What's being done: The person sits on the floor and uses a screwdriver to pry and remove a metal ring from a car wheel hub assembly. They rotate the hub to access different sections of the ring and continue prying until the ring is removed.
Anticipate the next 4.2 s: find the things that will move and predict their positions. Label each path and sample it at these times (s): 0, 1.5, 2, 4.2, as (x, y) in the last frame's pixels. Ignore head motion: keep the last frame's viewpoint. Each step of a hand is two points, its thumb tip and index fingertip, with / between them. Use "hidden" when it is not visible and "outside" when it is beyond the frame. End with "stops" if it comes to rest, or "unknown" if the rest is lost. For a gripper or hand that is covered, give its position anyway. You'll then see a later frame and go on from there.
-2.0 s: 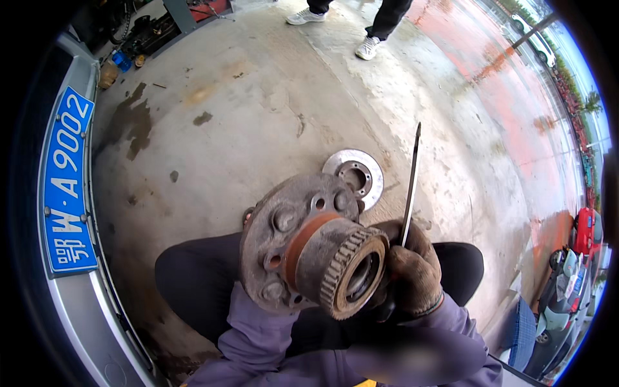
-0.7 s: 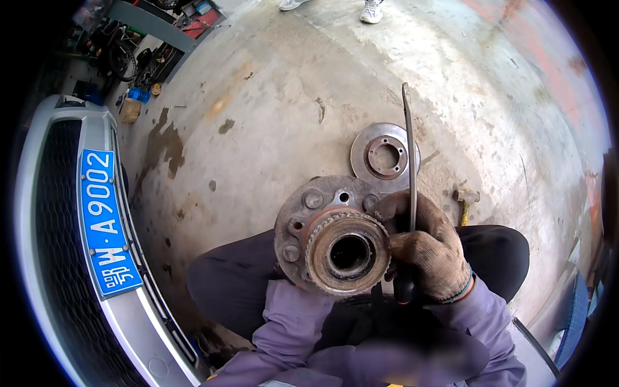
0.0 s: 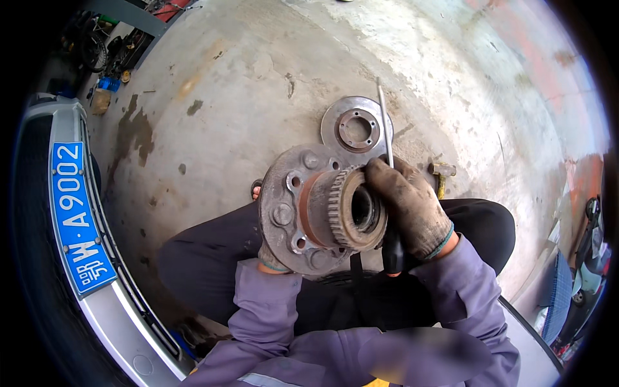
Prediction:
metal wheel hub assembly: (324, 210) (319, 202) (311, 200) (295, 211)
screwdriver with black and orange handle: (391, 169) (395, 184) (402, 190) (379, 160)
right hand: (371, 164)/(354, 177) (388, 187)/(372, 176) (380, 209)/(369, 178) (376, 198)/(353, 196)

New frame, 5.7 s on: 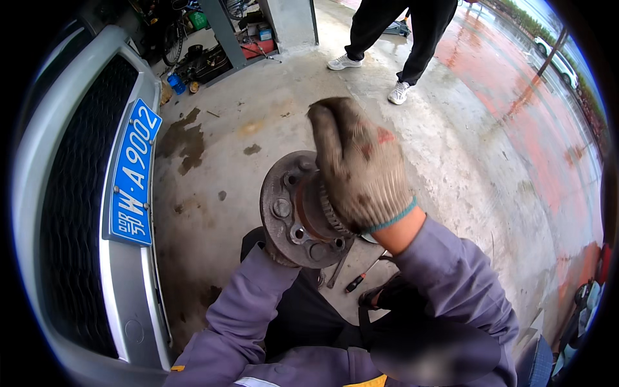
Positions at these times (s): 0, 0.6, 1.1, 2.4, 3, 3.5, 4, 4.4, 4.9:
metal wheel hub assembly: (305, 208) (293, 211) (275, 200) (326, 221) (314, 207) (336, 224) (343, 235) (346, 249) (340, 252)
left hand: (339, 220)/(335, 175) (344, 239)/(331, 174) (243, 201)/(302, 164) (333, 213)/(351, 198) (331, 220)/(332, 180) (356, 235)/(358, 201) (363, 244)/(358, 214) (337, 247)/(340, 223) (329, 245)/(335, 225)
right hand: (317, 139)/(316, 121) (329, 162)/(320, 138) (314, 165)/(315, 161) (343, 210)/(371, 201) (346, 136)/(349, 126) (391, 159)/(372, 157) (390, 235)/(381, 224) (377, 230)/(378, 236) (380, 245)/(377, 246)

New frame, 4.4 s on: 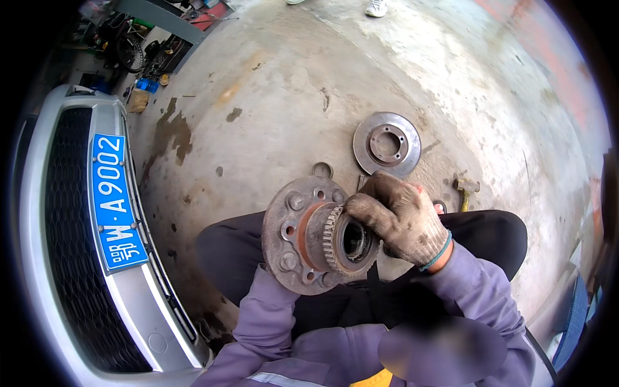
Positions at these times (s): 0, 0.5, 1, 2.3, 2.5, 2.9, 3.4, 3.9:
metal wheel hub assembly: (319, 235) (309, 242) (316, 242) (324, 226) (320, 212) (352, 206) (384, 125) (321, 171)
left hand: (307, 234)/(312, 195) (298, 231)/(309, 197) (287, 230)/(301, 198) (277, 215)/(298, 189) (293, 209)/(312, 185) (319, 207)/(318, 188) (311, 132)/(306, 114) (273, 137)/(277, 142)
right hand: (352, 205)/(364, 205) (354, 235)/(358, 227) (366, 240)/(352, 193) (360, 177)/(351, 179) (349, 206)/(359, 182) (356, 206)/(379, 174) (380, 133)/(397, 98) (326, 182)/(321, 156)

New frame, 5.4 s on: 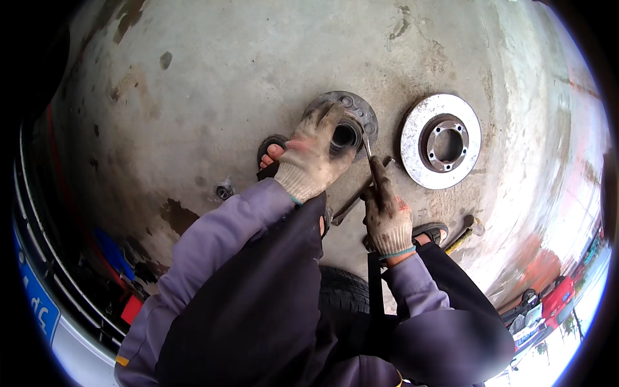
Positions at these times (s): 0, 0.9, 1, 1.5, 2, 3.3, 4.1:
screwdriver with black and orange handle: (371, 164) (372, 153) (371, 149) (372, 149) (410, 188) (373, 159) (367, 148)
right hand: (368, 195)/(375, 161) (379, 181)/(375, 148) (379, 179)/(374, 148) (383, 177)/(377, 144) (406, 178)/(400, 171) (385, 187)/(380, 158) (372, 169)/(368, 140)

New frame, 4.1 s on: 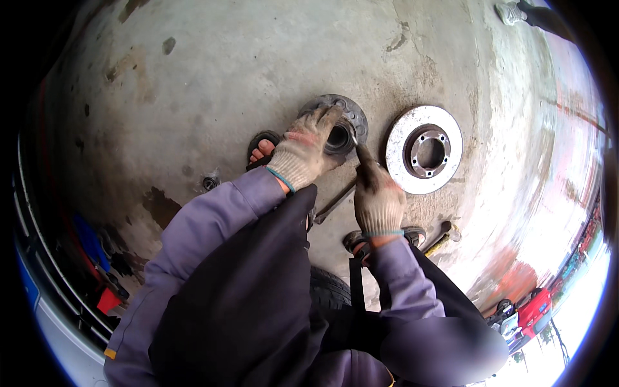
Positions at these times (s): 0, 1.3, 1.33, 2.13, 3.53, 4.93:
metal wheel hub assembly: (335, 129) (335, 130) (334, 129) (334, 130) (347, 126) (349, 137)
screwdriver with black and orange handle: (358, 148) (365, 151) (366, 150) (365, 163) (356, 164) (345, 164)
left hand: (342, 155)/(336, 103) (341, 155)/(337, 108) (341, 156)/(337, 108) (338, 157)/(339, 106) (349, 151)/(355, 104) (348, 169)/(338, 115)
right hand: (359, 169)/(357, 142) (380, 181)/(373, 155) (381, 181)/(374, 155) (381, 191)/(372, 164) (377, 188)/(366, 161) (348, 188)/(349, 161)

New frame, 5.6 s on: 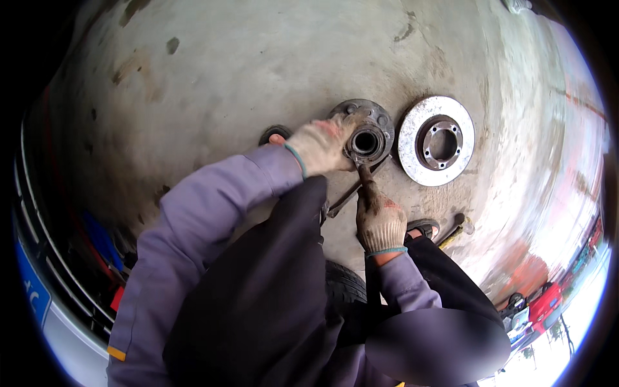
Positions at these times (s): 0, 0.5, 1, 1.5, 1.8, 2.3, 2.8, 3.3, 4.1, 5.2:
screwdriver with black and orange handle: (359, 166) (356, 167) (357, 154) (355, 175) (392, 214) (378, 202) stops
left hand: (354, 163)/(356, 114) (355, 168)/(347, 122) (356, 164)/(351, 123) (350, 170)/(348, 124) (343, 150)/(338, 110) (323, 149)/(335, 122) (323, 136)/(326, 126) (344, 133)/(338, 118) (292, 143)/(291, 127) (224, 246)/(225, 243)
right hand: (362, 195)/(362, 165) (359, 192)/(361, 159) (356, 184)/(362, 149) (357, 193)/(356, 169) (400, 183)/(395, 183) (375, 169)/(392, 162) (400, 149)/(404, 146) (375, 168)/(373, 166) (396, 152)/(394, 151) (371, 182)/(378, 165)

